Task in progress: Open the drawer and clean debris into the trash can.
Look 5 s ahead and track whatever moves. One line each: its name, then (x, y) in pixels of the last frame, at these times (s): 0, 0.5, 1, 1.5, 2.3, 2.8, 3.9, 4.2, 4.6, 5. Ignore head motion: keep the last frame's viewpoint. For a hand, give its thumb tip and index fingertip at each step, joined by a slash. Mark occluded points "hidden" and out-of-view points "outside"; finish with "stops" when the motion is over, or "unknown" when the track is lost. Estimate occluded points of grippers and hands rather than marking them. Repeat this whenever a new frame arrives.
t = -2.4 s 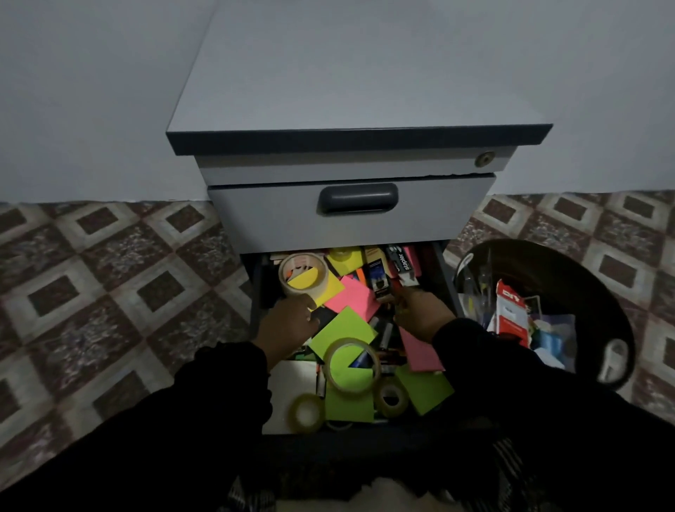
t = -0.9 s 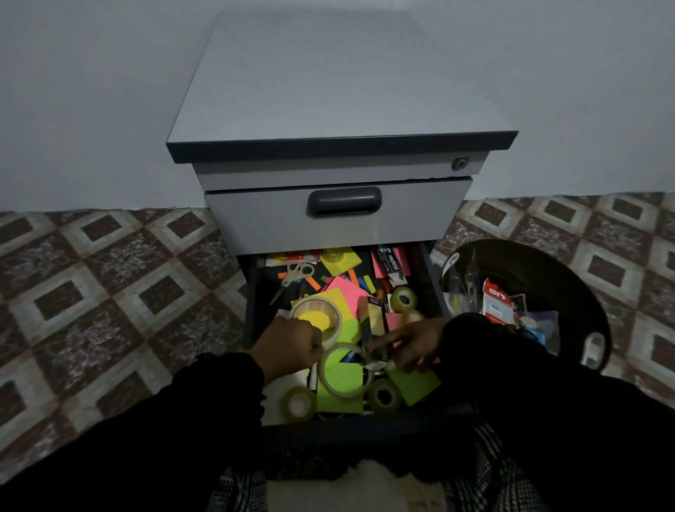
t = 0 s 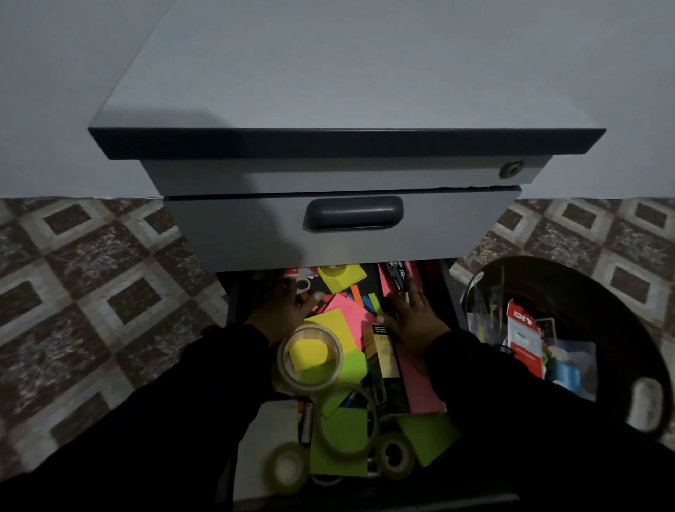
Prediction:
red and white DIY package: (283, 277) (283, 276) (301, 306) (311, 340) (313, 350) (323, 350) (312, 353) (312, 353) (315, 356) (319, 364)
black battery package: (398, 280) (400, 293) (403, 307) (404, 361) (404, 362) (401, 361) (373, 351) (369, 348) (369, 355) (375, 361)
yellow and black package: (384, 364) (384, 364) (384, 364) (384, 364) (384, 364) (384, 364) (378, 358) (378, 345) (380, 343) (385, 350)

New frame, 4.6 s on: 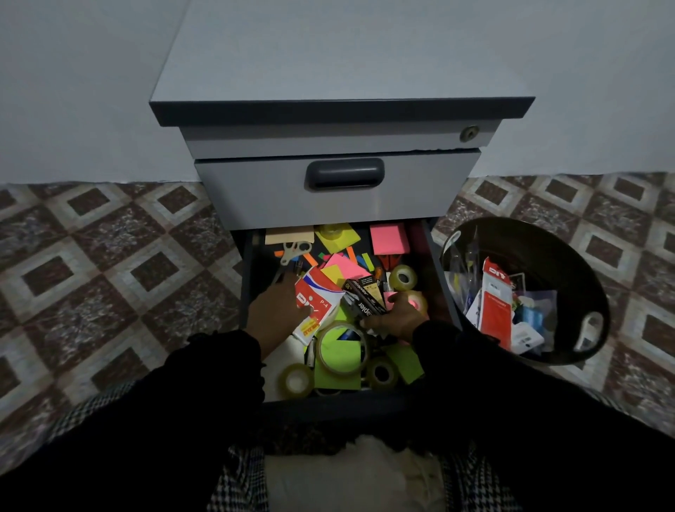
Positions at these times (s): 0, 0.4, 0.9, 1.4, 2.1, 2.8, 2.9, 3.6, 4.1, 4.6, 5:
red and white DIY package: (316, 301) (319, 304) (362, 297) (466, 278) (485, 287) stops
black battery package: (362, 301) (365, 301) (405, 286) (511, 272) (507, 287) (504, 302) stops
yellow and black package: (371, 291) (374, 293) (421, 274) (536, 265) (526, 281) (517, 294) stops
left hand: (312, 306)/(298, 279) (317, 306)/(307, 289) (370, 297)/(361, 282) (491, 273)/(483, 261) (420, 294)/(411, 284) (302, 333)/(295, 316) (301, 334)/(294, 315) (291, 362)/(307, 337) (299, 365)/(311, 324) (304, 380)/(308, 330) (296, 362)/(308, 324)
right hand: (359, 322)/(386, 303) (367, 315)/(380, 314) (426, 302)/(439, 295) (551, 286)/(560, 288) (483, 293)/(496, 294) (386, 326)/(387, 310) (387, 332)/(388, 312) (415, 363)/(396, 327) (404, 344)/(389, 304) (406, 362)/(381, 315) (400, 340)/(381, 308)

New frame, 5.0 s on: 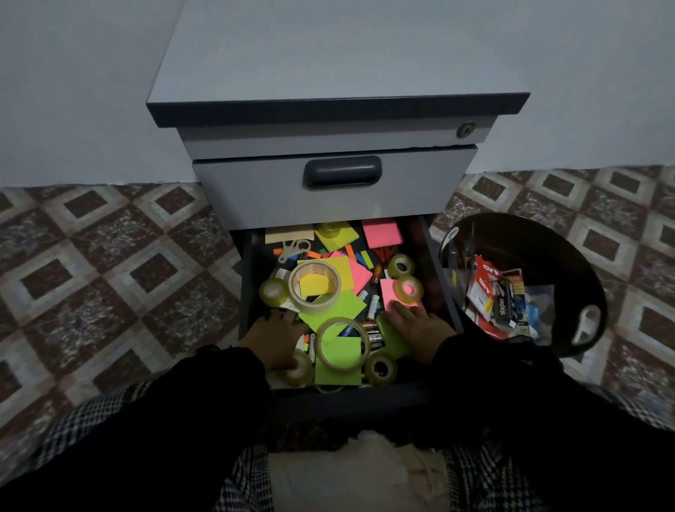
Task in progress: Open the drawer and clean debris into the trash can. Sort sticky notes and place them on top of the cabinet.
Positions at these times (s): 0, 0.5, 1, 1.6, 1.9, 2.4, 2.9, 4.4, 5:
dark round trash can: (523, 285) (523, 285) (524, 290) (527, 290) (536, 270) (555, 241) (547, 243) stops
white sticky note pad: (281, 374) (281, 374) (281, 374) (281, 374) (281, 374) (281, 374) (281, 374) (281, 374) (285, 359)
left hand: (297, 361)/(309, 322) (325, 330)/(321, 315) (461, 300)/(462, 271) (467, 303)/(463, 313) (477, 275)/(474, 283) (497, 240)/(493, 247) (502, 254)/(502, 245) (283, 323)/(290, 314) (295, 330)/(289, 322)
right hand: (400, 336)/(381, 305) (420, 335)/(405, 295) (518, 322)/(505, 287) (557, 350)/(545, 347) (560, 326)/(553, 326) (574, 285)/(570, 288) (565, 279)/(548, 266) (388, 319)/(403, 306) (383, 324)/(393, 303)

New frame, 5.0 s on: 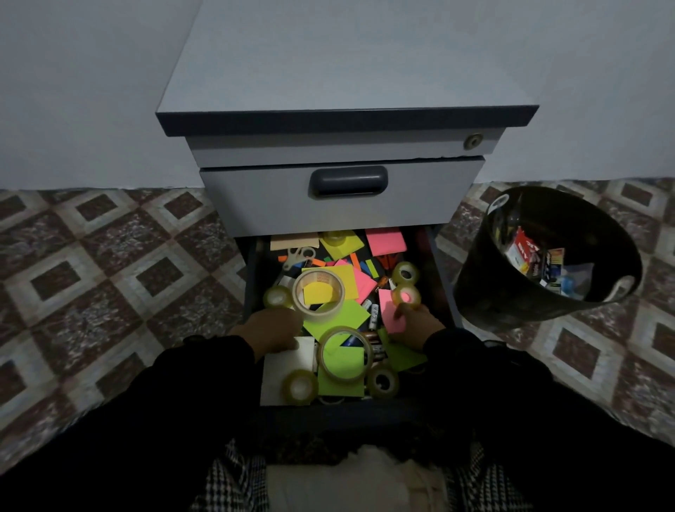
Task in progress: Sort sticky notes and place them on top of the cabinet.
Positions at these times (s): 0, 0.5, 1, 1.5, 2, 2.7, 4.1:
white sticky note pad: (286, 368) (295, 331) (298, 352) (306, 373) (294, 364) (323, 263) outside
pink sticky note pad: (395, 311) (381, 310) (383, 331) (379, 325) (399, 325) (430, 263) (434, 12)
left hand: (297, 338)/(291, 330) (295, 293)/(287, 297) (292, 331)/(284, 313) (294, 353)/(298, 348) (278, 344)/(282, 342) (288, 268)/(294, 265) (341, 1)/(342, 13)
right hand: (387, 335)/(397, 313) (386, 326)/(394, 322) (384, 339)/(415, 323) (391, 329)/(403, 331) (414, 330)/(422, 334) (457, 270)/(454, 247) (454, 9)/(458, 15)

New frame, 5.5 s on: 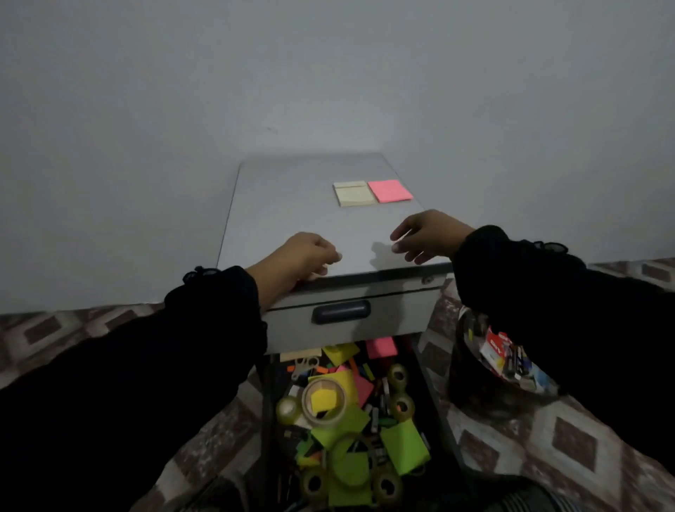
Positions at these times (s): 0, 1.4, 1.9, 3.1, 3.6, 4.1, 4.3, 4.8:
yellow sticky note pad: (331, 392) (331, 392) (331, 392) (334, 399) (321, 391) (328, 365) (338, 335) (350, 254)
green sticky note pad: (340, 426) (340, 426) (350, 431) (382, 414) (387, 410) (399, 369) (404, 341) (405, 254)
left hand: (340, 255)/(337, 255) (302, 441)/(306, 440) (302, 442)/(305, 438) (316, 390)/(307, 384) (306, 389)/(303, 385) (308, 375)/(308, 370) (316, 348)/(316, 340) (333, 264)/(333, 258)
right hand: (393, 250)/(392, 243) (365, 420)/(371, 421) (370, 421)/(377, 424) (387, 416)/(386, 410) (395, 408)/(401, 406) (413, 359)/(408, 352) (421, 331)/(414, 322) (422, 244)/(420, 240)

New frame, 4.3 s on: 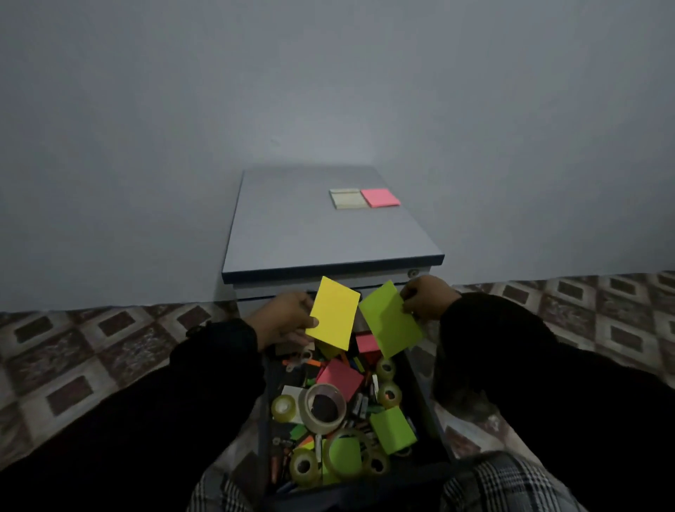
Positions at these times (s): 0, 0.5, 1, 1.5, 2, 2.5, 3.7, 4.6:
yellow sticky note pad: (333, 312) (345, 243) (331, 199) (336, 195) (351, 199) stops
green sticky note pad: (391, 319) (393, 245) (382, 197) stops
left hand: (314, 323)/(314, 315) (330, 250)/(330, 244) (322, 205)/(322, 200) (326, 199)/(328, 195) (346, 199)/(341, 196) (352, 210)/(344, 202) (300, 426)/(293, 412) (317, 366)/(300, 350)
right hand: (406, 308)/(401, 302) (407, 235)/(406, 233) (395, 187)/(393, 187) (397, 188)/(398, 191) (394, 189)/(391, 187) (396, 203)/(394, 199) (391, 427)/(387, 412) (372, 377)/(368, 371)

